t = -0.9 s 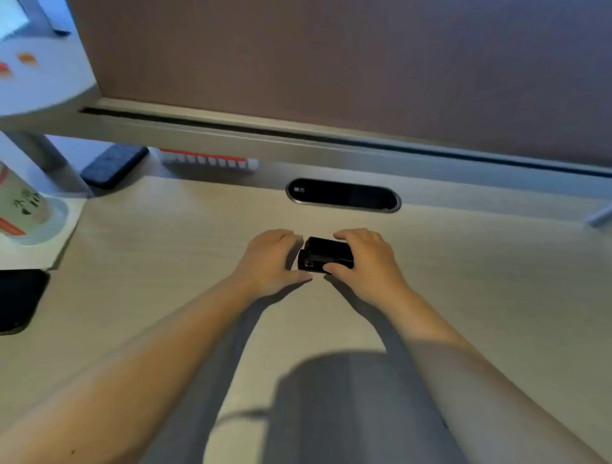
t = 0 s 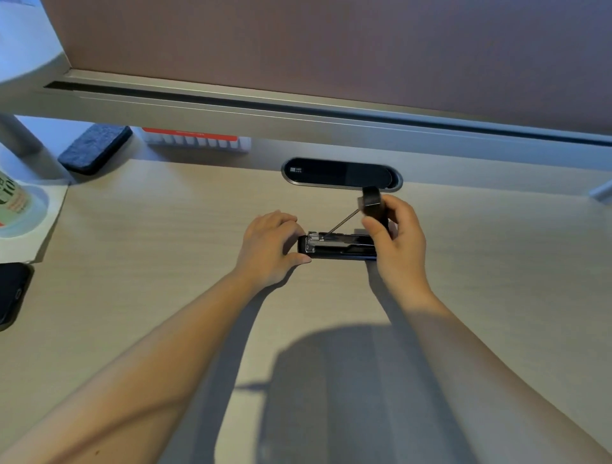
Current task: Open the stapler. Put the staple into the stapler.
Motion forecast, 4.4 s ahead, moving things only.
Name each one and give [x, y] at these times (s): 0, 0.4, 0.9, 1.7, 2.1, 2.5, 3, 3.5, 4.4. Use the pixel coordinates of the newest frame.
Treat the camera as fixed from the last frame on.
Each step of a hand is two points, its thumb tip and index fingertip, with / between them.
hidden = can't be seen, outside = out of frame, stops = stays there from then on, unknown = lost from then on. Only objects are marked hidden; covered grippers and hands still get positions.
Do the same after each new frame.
black stapler: [342, 245] [360, 244] [370, 257] [397, 364] [389, 448] outside outside outside outside
silver strip of staples: hidden [448, 384] [448, 384] [437, 398] outside outside outside outside outside
left hand: [311, 257]/[301, 236] [305, 256]/[295, 235] [312, 271]/[303, 252] [332, 381]/[317, 353] outside/[311, 422] outside/[313, 454] outside/[313, 452] outside/[312, 449] outside/[310, 443]
right hand: [363, 215]/[368, 196] [441, 219]/[425, 214] [411, 289]/[428, 263] [450, 408]/[445, 397] outside outside outside outside outside

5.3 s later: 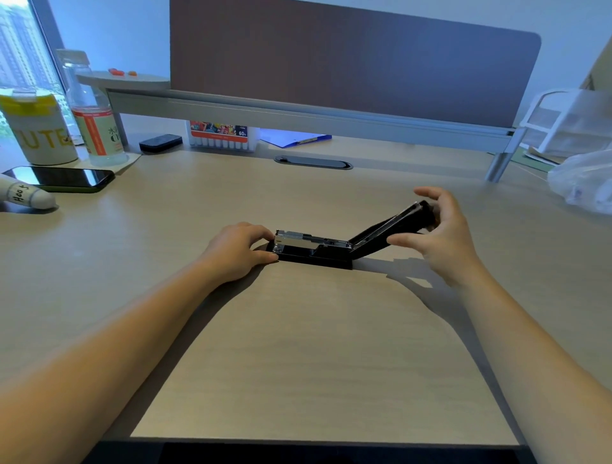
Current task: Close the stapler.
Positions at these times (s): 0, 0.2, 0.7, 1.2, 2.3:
black stapler: [339, 252] [340, 250] [308, 241] [316, 243] [317, 231]
left hand: [278, 251]/[275, 235] [279, 251]/[277, 234] [282, 256]/[277, 241] [298, 215]/[289, 240] [286, 239]/[280, 228]
right hand: [383, 237]/[406, 189] [365, 220]/[385, 181] [309, 236]/[295, 207] [326, 260]/[335, 227] [335, 244]/[344, 234]

